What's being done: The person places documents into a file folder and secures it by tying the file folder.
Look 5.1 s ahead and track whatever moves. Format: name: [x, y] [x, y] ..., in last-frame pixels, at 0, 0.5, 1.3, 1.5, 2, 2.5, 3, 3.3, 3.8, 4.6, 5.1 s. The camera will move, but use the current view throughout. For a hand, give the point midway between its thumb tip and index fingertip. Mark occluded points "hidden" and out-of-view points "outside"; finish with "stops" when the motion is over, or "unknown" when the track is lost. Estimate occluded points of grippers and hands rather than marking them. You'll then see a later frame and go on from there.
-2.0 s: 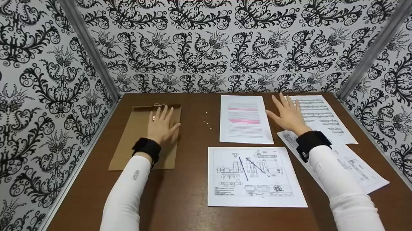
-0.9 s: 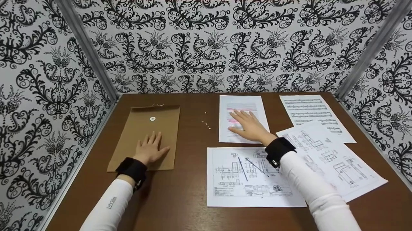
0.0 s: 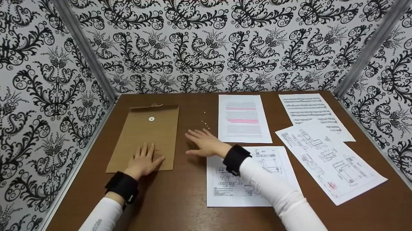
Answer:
brown string-tie file folder: [145, 137] [145, 137] [145, 137] [145, 137] [149, 140] [153, 145] [154, 148] [154, 148] [153, 148] [153, 150] [150, 153]
left hand: [160, 153] [154, 155] [154, 155] [154, 156] [150, 155] [147, 154] [150, 157] [149, 157] [150, 159] [149, 156] [149, 151]
right hand: [187, 145] [173, 153] unknown

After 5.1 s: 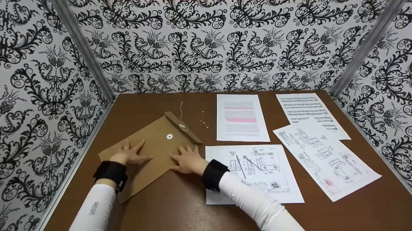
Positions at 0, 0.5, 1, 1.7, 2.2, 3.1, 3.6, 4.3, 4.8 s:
left hand: [148, 150] [149, 147] [152, 146] [156, 148] stops
right hand: [171, 162] [167, 172] [163, 182] [161, 195] [171, 187] [186, 161] [192, 157] [196, 160] [197, 160]

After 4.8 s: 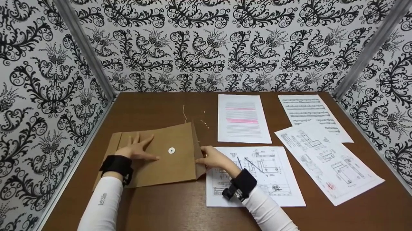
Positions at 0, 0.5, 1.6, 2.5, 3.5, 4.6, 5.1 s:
left hand: [157, 148] [156, 147] [167, 139] [180, 135] [182, 131] stops
right hand: [198, 161] [196, 157] [193, 151] [192, 150] [192, 150] [190, 148] [188, 141]

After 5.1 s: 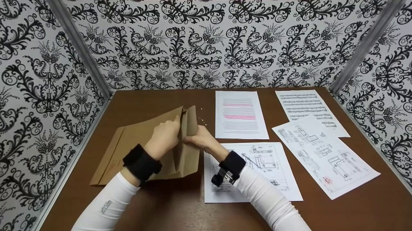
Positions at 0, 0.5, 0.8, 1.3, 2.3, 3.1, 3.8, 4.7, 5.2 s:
left hand: [178, 127] [177, 124] [175, 120] [173, 118] [179, 129] [186, 140] [189, 147] [199, 152] [211, 164]
right hand: [185, 138] [184, 139] [185, 140] [185, 141] [186, 144] [194, 143] [198, 141] [212, 145] [235, 147]

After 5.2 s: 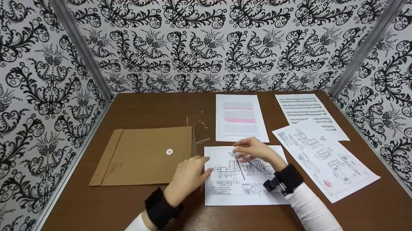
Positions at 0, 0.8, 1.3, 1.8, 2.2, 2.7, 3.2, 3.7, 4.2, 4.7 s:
stack of technical drawings with blue lines: [249, 174] [249, 174] [249, 174] [249, 174] [249, 174] [248, 173] [250, 174] [252, 170] [260, 164] [266, 156]
left hand: [211, 167] [228, 191] [224, 191] [223, 191] [223, 191] [223, 191] [223, 191] [223, 191] [223, 178] [219, 165]
right hand: [235, 150] [271, 157] [284, 159] [289, 160] [288, 161] [289, 160] [283, 164] [285, 161] [295, 158] [302, 156]

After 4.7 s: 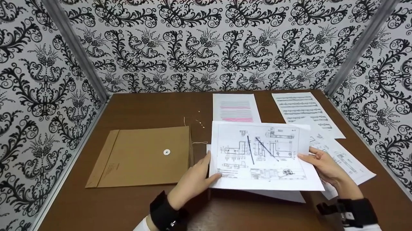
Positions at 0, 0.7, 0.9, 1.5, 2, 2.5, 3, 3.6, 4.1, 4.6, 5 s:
stack of technical drawings with blue lines: [263, 155] [262, 152] [259, 153] [248, 158] [242, 155] [240, 154] [237, 150] [229, 148] [228, 149] [231, 142] [232, 144]
left hand: [216, 165] [216, 169] [217, 168] [215, 158] [216, 155] [214, 156] [208, 150] [198, 147] [194, 148] [182, 144] [179, 151]
right hand: [299, 154] [297, 153] [295, 154] [283, 158] [273, 158] [270, 155] [267, 153] [264, 148] [262, 140] stops

